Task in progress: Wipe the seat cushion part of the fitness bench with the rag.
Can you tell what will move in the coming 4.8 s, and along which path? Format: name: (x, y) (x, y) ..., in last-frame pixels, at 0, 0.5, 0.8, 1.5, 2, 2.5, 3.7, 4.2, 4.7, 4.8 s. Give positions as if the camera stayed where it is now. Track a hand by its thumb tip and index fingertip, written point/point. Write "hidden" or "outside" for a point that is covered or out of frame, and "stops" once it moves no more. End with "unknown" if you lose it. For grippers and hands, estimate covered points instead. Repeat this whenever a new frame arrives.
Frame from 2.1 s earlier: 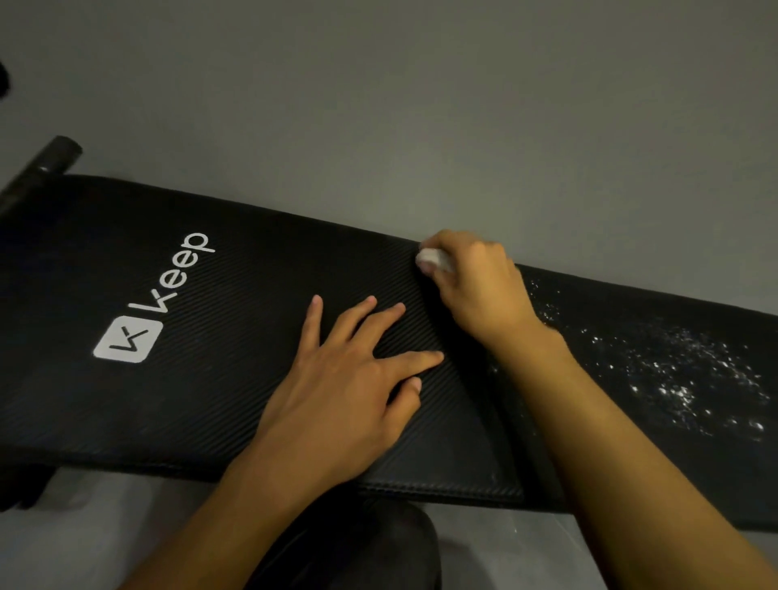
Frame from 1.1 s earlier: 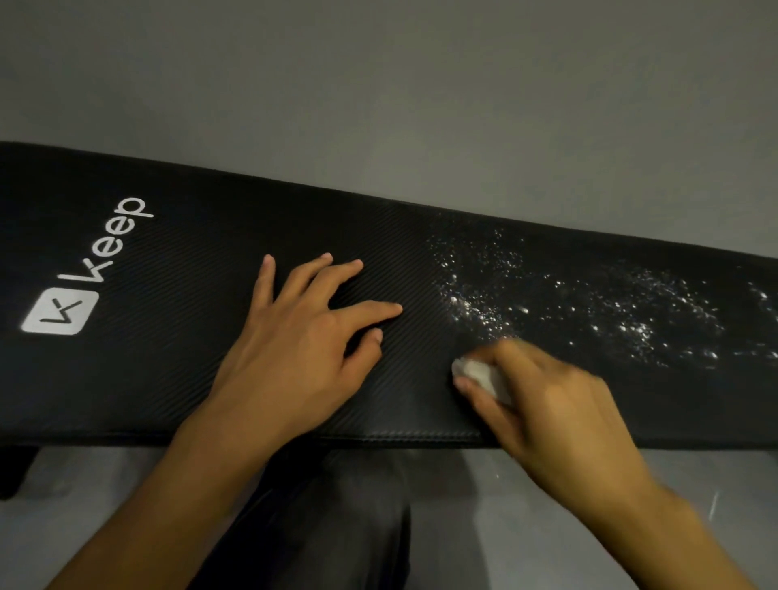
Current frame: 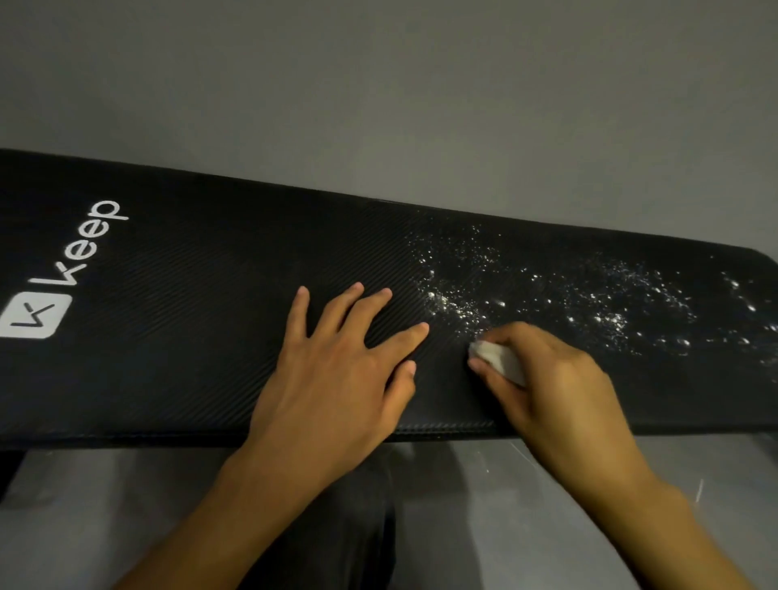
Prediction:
small white rag: (497, 359) (450, 338) (442, 300) (448, 299) (434, 243) (422, 214) (472, 376) (509, 379) (502, 317) (498, 324)
left hand: (405, 364)/(413, 327) (405, 365)/(411, 326) (404, 365)/(408, 326) (401, 363)/(405, 326) (403, 364)/(404, 329) (404, 366)/(406, 332) (405, 365)/(405, 334) (417, 363)/(420, 339) (443, 356)/(443, 331) (441, 356)/(441, 331)
right hand: (472, 365)/(480, 352) (426, 345)/(435, 329) (419, 303)/(432, 290) (427, 309)/(434, 295) (417, 250)/(427, 237) (405, 217)/(417, 210) (446, 385)/(448, 367) (484, 390)/(480, 368) (478, 326)/(478, 307) (477, 333)/(476, 316)

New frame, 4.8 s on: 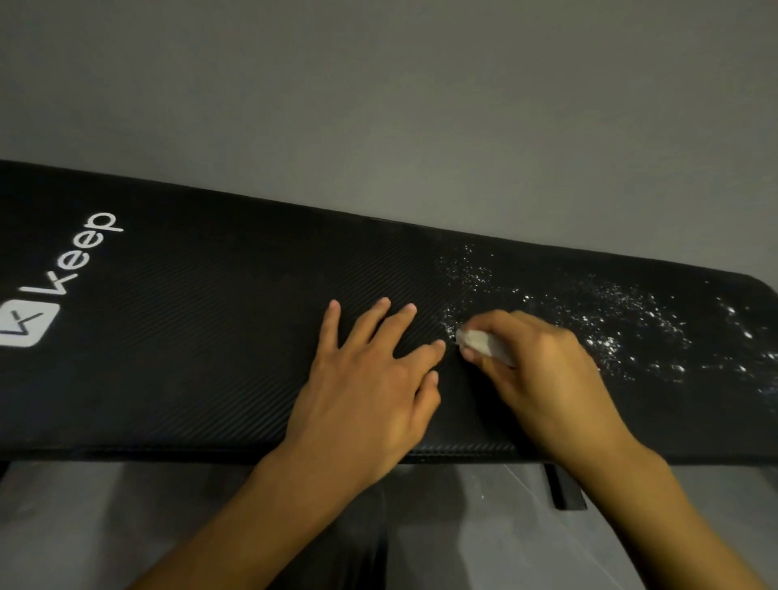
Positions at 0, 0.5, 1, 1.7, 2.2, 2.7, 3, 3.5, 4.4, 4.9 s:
small white rag: (485, 344) (475, 354) (468, 326) (461, 337) (504, 353) (500, 316) (489, 326) (468, 286) (478, 266) (475, 234)
left hand: (427, 375)/(429, 350) (429, 375)/(429, 352) (428, 372)/(426, 358) (431, 377)/(430, 361) (446, 362)/(464, 333) (454, 348)/(470, 332) (451, 353)/(465, 339) (449, 346)/(441, 317) stops
right hand: (463, 352)/(464, 336) (452, 361)/(453, 344) (445, 333)/(447, 318) (442, 338)/(440, 329) (478, 354)/(483, 348) (482, 316)/(485, 311) (466, 329)/(468, 320) (450, 290)/(451, 281) (464, 270)/(470, 260) (462, 238)/(469, 233)

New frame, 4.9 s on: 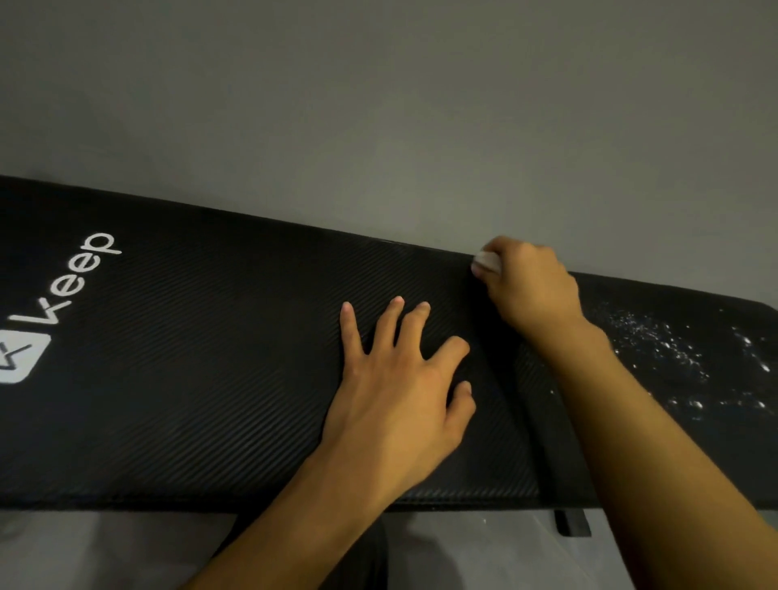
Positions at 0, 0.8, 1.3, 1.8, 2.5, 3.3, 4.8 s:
small white rag: (487, 260) (518, 443) (560, 478) (579, 442) (553, 374) (532, 311) (534, 349)
left hand: (464, 382)/(459, 349) (466, 383)/(462, 342) (460, 400)/(460, 376) (515, 436)/(519, 406) (533, 437)/(519, 405) (533, 434)/(525, 397) (527, 437)/(516, 406)
right hand: (475, 264)/(480, 258) (502, 438)/(499, 433) (533, 480)/(533, 467) (563, 443)/(560, 429) (542, 375)/(540, 360) (526, 316)/(526, 299) (517, 348)/(515, 336)

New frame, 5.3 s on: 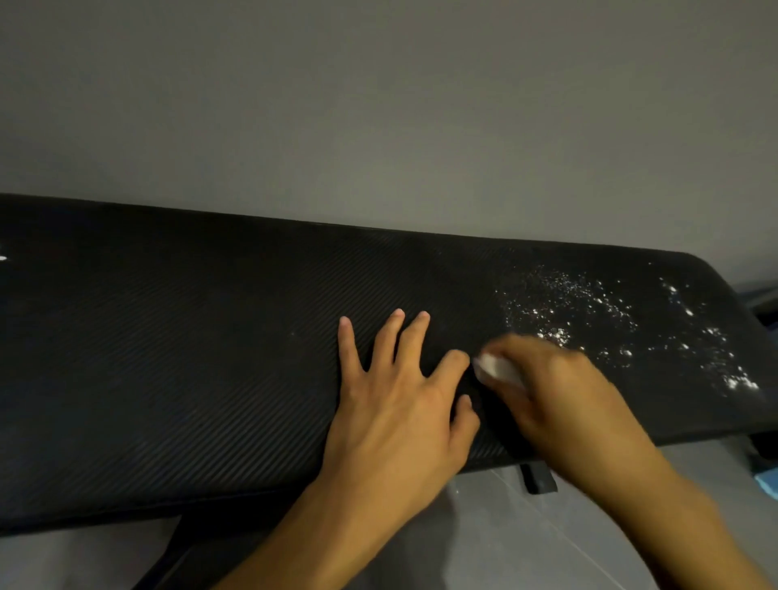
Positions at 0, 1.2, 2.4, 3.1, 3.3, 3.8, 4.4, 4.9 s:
small white rag: (498, 370) (538, 350) (510, 293) (577, 365) (601, 404) (625, 417) (599, 381) (605, 392)
left hand: (460, 400)/(451, 369) (491, 395)/(485, 367) (516, 370)/(514, 359) (525, 371)/(521, 342) (524, 376)/(517, 348) (516, 381)/(504, 355) (533, 374)/(528, 353) (535, 374)/(524, 357)
right hand: (480, 374)/(476, 365) (530, 344)/(522, 336) (502, 295)/(496, 290) (557, 375)/(550, 360) (585, 414)/(572, 395) (618, 436)/(590, 412) (587, 391)/(571, 372) (591, 402)/(577, 384)

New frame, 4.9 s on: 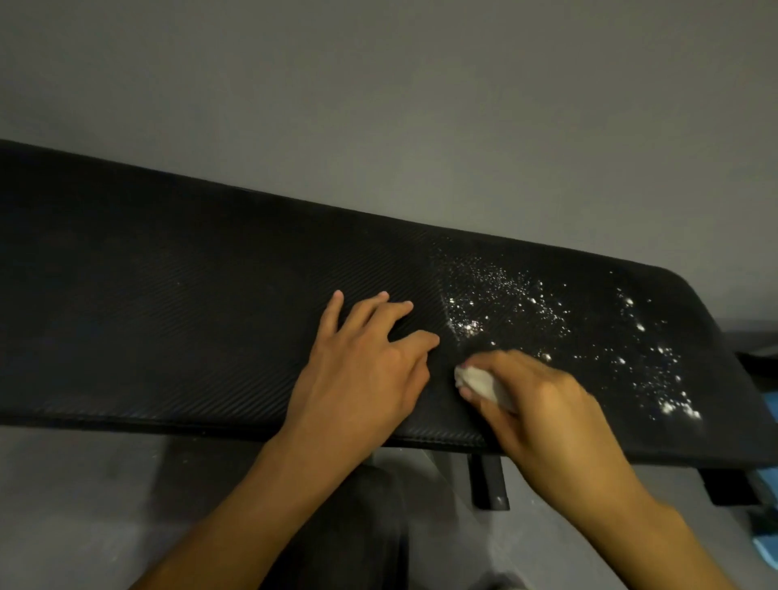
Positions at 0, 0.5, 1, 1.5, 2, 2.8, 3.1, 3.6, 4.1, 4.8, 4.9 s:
small white rag: (483, 384) (483, 354) (470, 313) (461, 288) (449, 303) (443, 241) (452, 249) (475, 286) (491, 312) (481, 316) (491, 291)
right hand: (462, 391)/(461, 374) (461, 358)/(462, 342) (453, 317)/(458, 305) (447, 291)/(454, 281) (432, 313)/(436, 298) (430, 246)/(441, 237) (442, 253)/(453, 244) (459, 288)/(469, 282) (470, 313)/(477, 301) (459, 323)/(463, 309) (472, 296)/(482, 283)

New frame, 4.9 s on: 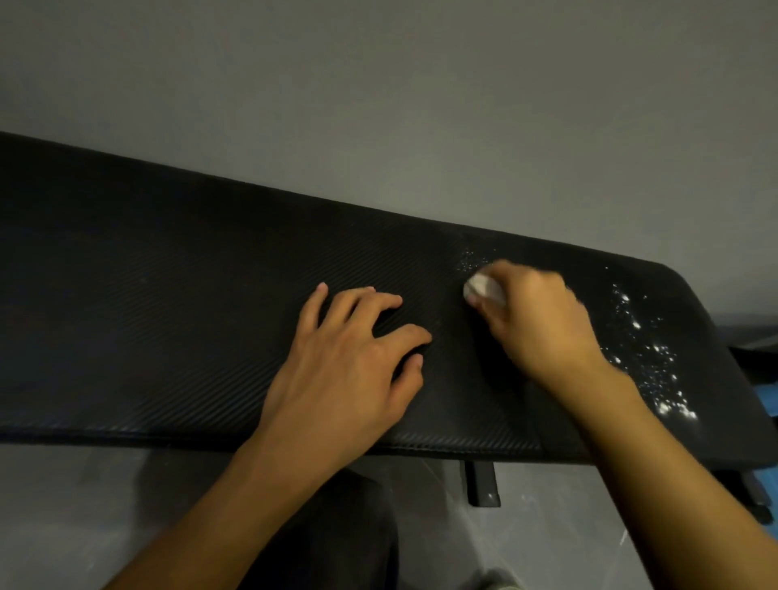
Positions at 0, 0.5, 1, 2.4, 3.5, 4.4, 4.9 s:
small white rag: (484, 288) (479, 247) (500, 258) (490, 299) (555, 354) (542, 361) (533, 305)
left hand: (413, 359)/(420, 338) (413, 360)/(421, 340) (412, 359)/(419, 340) (441, 384)/(445, 340) (507, 395)/(513, 373) (518, 396)/(520, 384) (521, 392)/(528, 349)
right hand: (464, 294)/(474, 281) (468, 247)/(479, 246) (487, 258)/(496, 253) (477, 299)/(480, 289) (536, 350)/(538, 339) (531, 367)/(524, 352) (529, 302)/(527, 295)

